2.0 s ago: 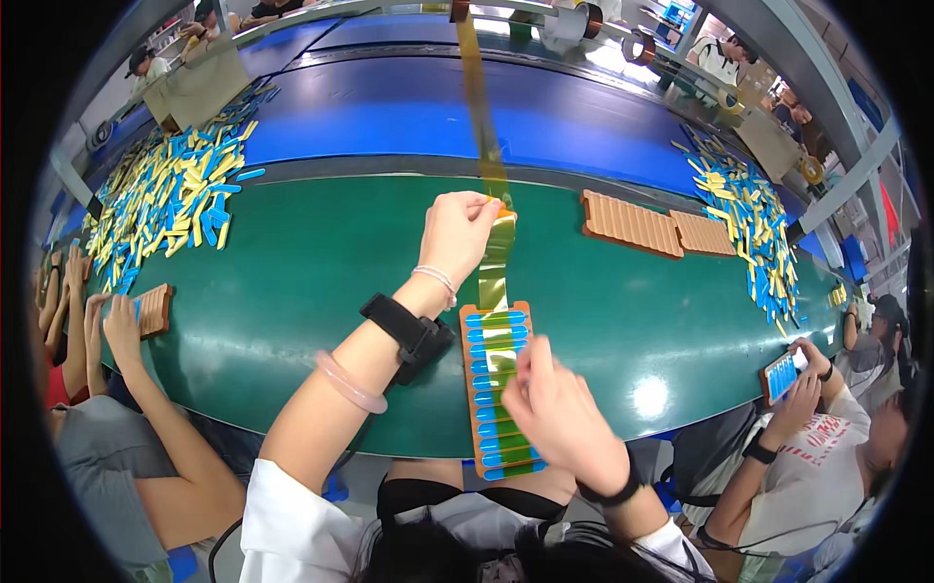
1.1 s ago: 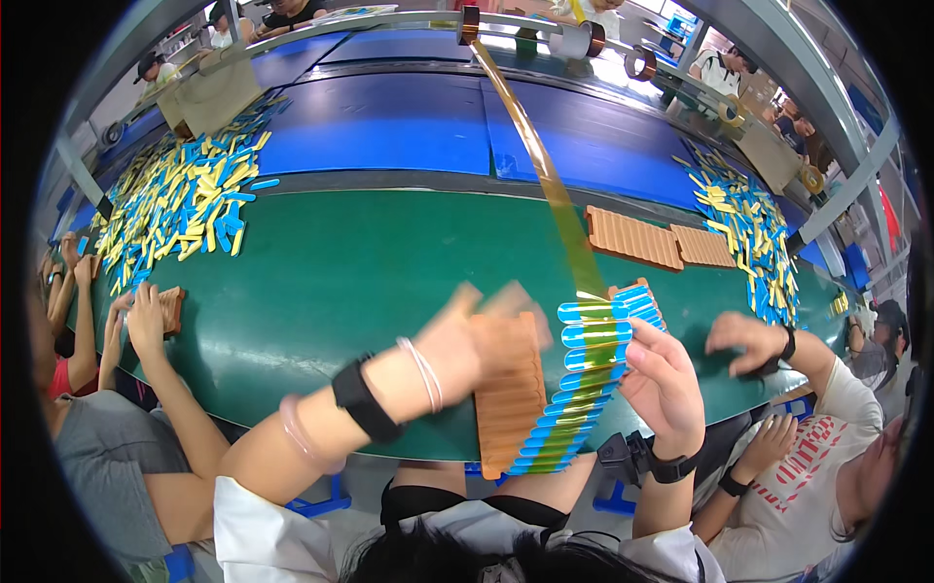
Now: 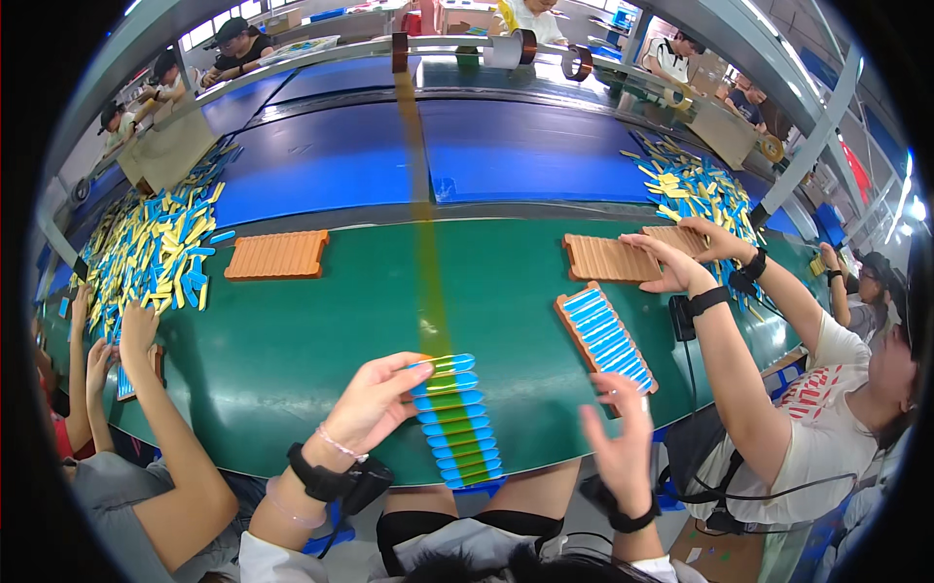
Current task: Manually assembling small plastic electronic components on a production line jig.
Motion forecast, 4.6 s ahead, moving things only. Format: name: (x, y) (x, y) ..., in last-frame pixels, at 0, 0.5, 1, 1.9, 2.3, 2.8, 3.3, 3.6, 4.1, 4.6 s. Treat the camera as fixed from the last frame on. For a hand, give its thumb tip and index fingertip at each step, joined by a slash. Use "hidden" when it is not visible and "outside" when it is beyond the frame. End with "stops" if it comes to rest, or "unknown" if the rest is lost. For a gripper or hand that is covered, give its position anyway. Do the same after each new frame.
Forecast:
amber tape strip with blue pieces: (454, 418) (430, 427) (360, 427) (493, 518) (490, 517) (494, 507) (492, 504) (495, 486) (482, 447) (475, 418)
orange grooved jig tray: (604, 343) (599, 375) (450, 388) (434, 382) (451, 415) (469, 423) stops
left hand: (427, 366)/(443, 362) (399, 372)/(414, 370) (321, 357)/(346, 358) (460, 498)/(447, 482) (456, 499)/(424, 461) (469, 511)/(442, 468) (463, 509)/(493, 500) (460, 510)/(485, 492) (433, 343)/(405, 297) (441, 248)/(447, 251)
right hand: (585, 420)/(618, 368) (599, 449)/(664, 391) (445, 473)/(513, 413) (505, 522)/(503, 515) (503, 510)/(515, 493) (511, 494)/(536, 481) (511, 493)/(536, 480) (537, 470)/(550, 455) (494, 477)/(510, 456) (470, 430)/(491, 408)

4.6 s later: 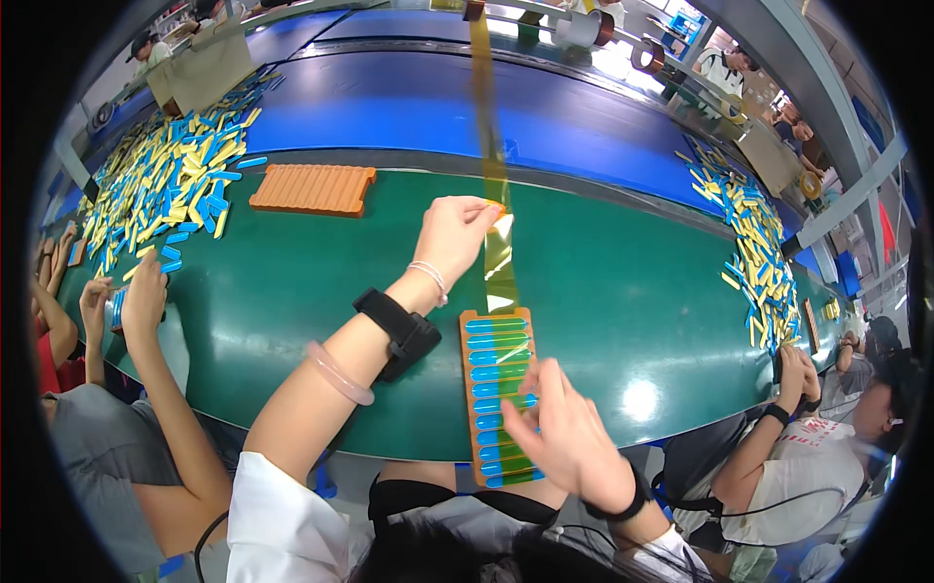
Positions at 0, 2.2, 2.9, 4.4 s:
amber tape strip with blue pieces: (508, 394) (464, 392) (499, 493) (573, 461)
left hand: (495, 207)/(498, 212) (454, 323)/(458, 332) (489, 494)/(486, 489) (469, 419)/(482, 433)
right hand: (505, 407)/(531, 385) (515, 313)/(508, 319) (515, 497)/(517, 489) (588, 447)/(579, 448)

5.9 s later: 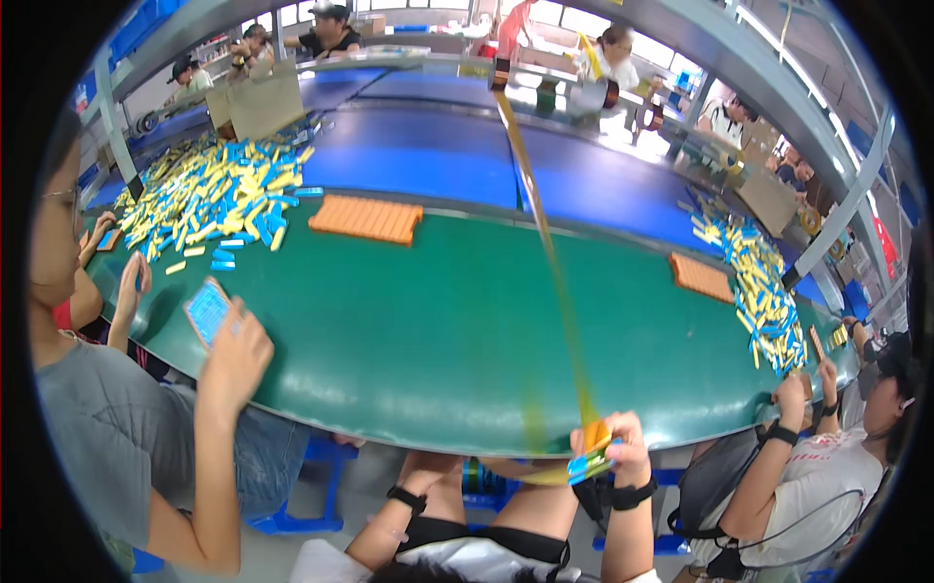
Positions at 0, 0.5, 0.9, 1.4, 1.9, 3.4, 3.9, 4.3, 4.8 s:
amber tape strip with blue pieces: (590, 463) (565, 489) (532, 490) (529, 496) (539, 487) (542, 437) (544, 419) (539, 397) (537, 398)
orange grooved jig tray: (210, 313) (210, 313) (210, 313) (503, 388) (545, 382) (540, 390) stops
left hand: (499, 468)/(499, 468) (476, 480)/(472, 473) (388, 399)/(363, 367) (474, 479)/(456, 445) (511, 490)/(500, 450) (506, 478)/(546, 461) (522, 475)/(548, 462) (524, 225)/(507, 235) (530, 254)/(530, 260)
right hand: (616, 453)/(603, 455) (575, 485)/(576, 482) (545, 489)/(545, 486) (547, 490)/(553, 481) (560, 478)/(574, 469) (568, 444)/(583, 426) (561, 431)/(576, 418) (552, 440)/(569, 428) (537, 345)/(555, 322)

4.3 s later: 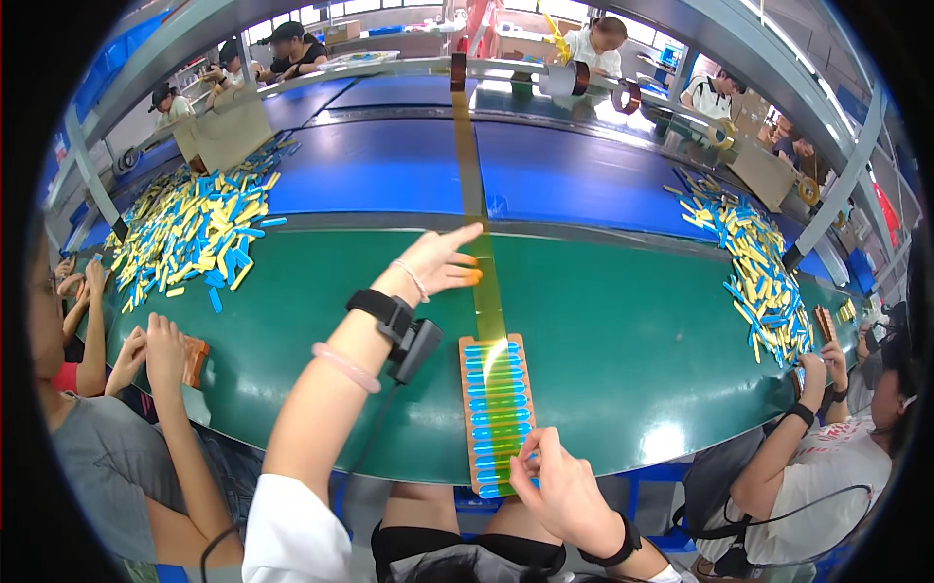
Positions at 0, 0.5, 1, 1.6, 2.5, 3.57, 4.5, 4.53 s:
amber tape strip with blue pieces: (502, 415) (505, 413) (507, 397) (538, 384) (502, 417) (490, 451) stops
orange grooved jig tray: (499, 415) (499, 415) (499, 415) (490, 393) (359, 267) (314, 244) stops
left hand: (477, 229)/(465, 241) (491, 258)/(493, 264) (491, 176)/(512, 193) (452, 348)/(505, 316) (332, 285)/(347, 251) (483, 437)/(479, 429) (462, 429)/(471, 432) (461, 429)/(471, 432)
right hand: (514, 463)/(532, 449) (495, 362)/(512, 336) (531, 323)/(514, 319) (577, 301)/(551, 310) (525, 375)/(516, 381) (499, 431)/(494, 432) (522, 423)/(502, 436) (521, 423)/(501, 436)

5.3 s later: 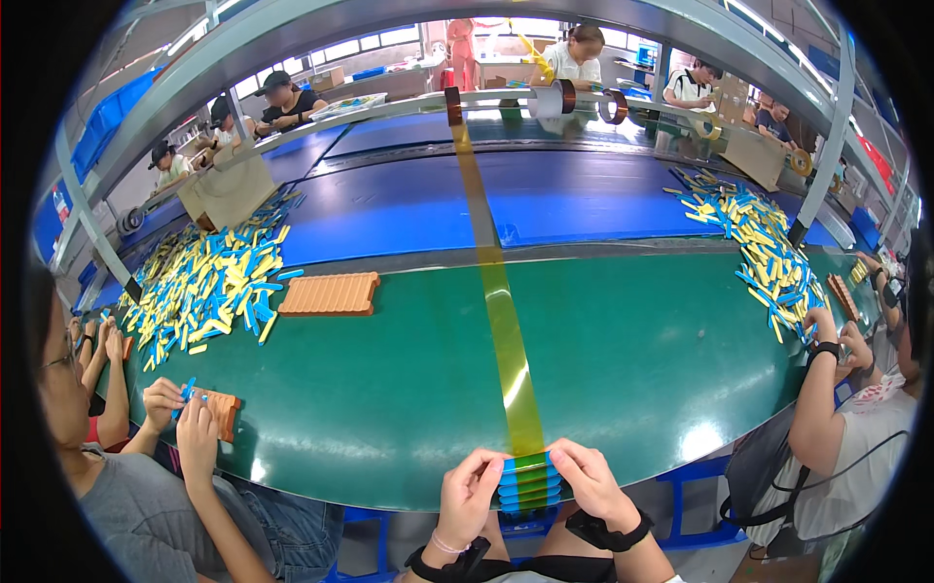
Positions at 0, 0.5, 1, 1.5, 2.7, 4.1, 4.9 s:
amber tape strip with blue pieces: (528, 480) (528, 482) (530, 482) (531, 478) (519, 476) (442, 487) (504, 481)
orange grooved jig tray: (826, 351) (826, 351) (826, 351) (826, 351) (826, 351) (599, 429) (535, 449)
left hand: (499, 462)/(511, 462) (500, 466)/(510, 466) (511, 473)/(513, 464) (522, 482)/(516, 463) (505, 468)/(499, 462) (411, 466)/(418, 464) (502, 478)/(494, 477)
right hand: (553, 452)/(539, 462) (546, 464)/(538, 467) (546, 468)/(540, 465) (538, 481)/(536, 465) (525, 483)/(523, 466) (598, 511)/(674, 442) (515, 474)/(518, 475)

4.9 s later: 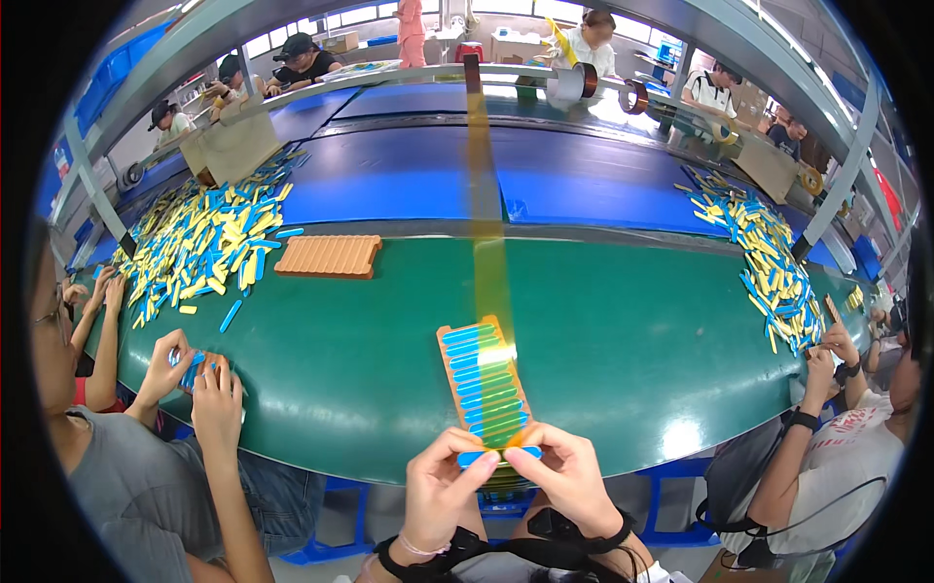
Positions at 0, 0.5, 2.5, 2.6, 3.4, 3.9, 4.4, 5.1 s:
amber tape strip with blue pieces: (499, 463) (548, 523) (545, 484) (546, 484) (532, 436) (534, 432) (537, 429) (500, 437)
orange grooved jig tray: (485, 382) (485, 382) (485, 382) (485, 382) (485, 382) (485, 382) (485, 382) (568, 467)
left hand: (497, 460)/(489, 459) (496, 480)/(466, 454) (510, 523)/(538, 505) (510, 523)/(540, 505) (512, 256)/(504, 272) (514, 286)/(509, 295) (495, 298)/(496, 280) (471, 342)/(486, 335)
right hand: (511, 457)/(513, 458) (554, 526)/(558, 522) (597, 475)/(616, 466) (587, 477)/(606, 466) (533, 493)/(567, 472) (499, 360)/(542, 336) (580, 377)/(587, 346) (536, 423)/(533, 351)

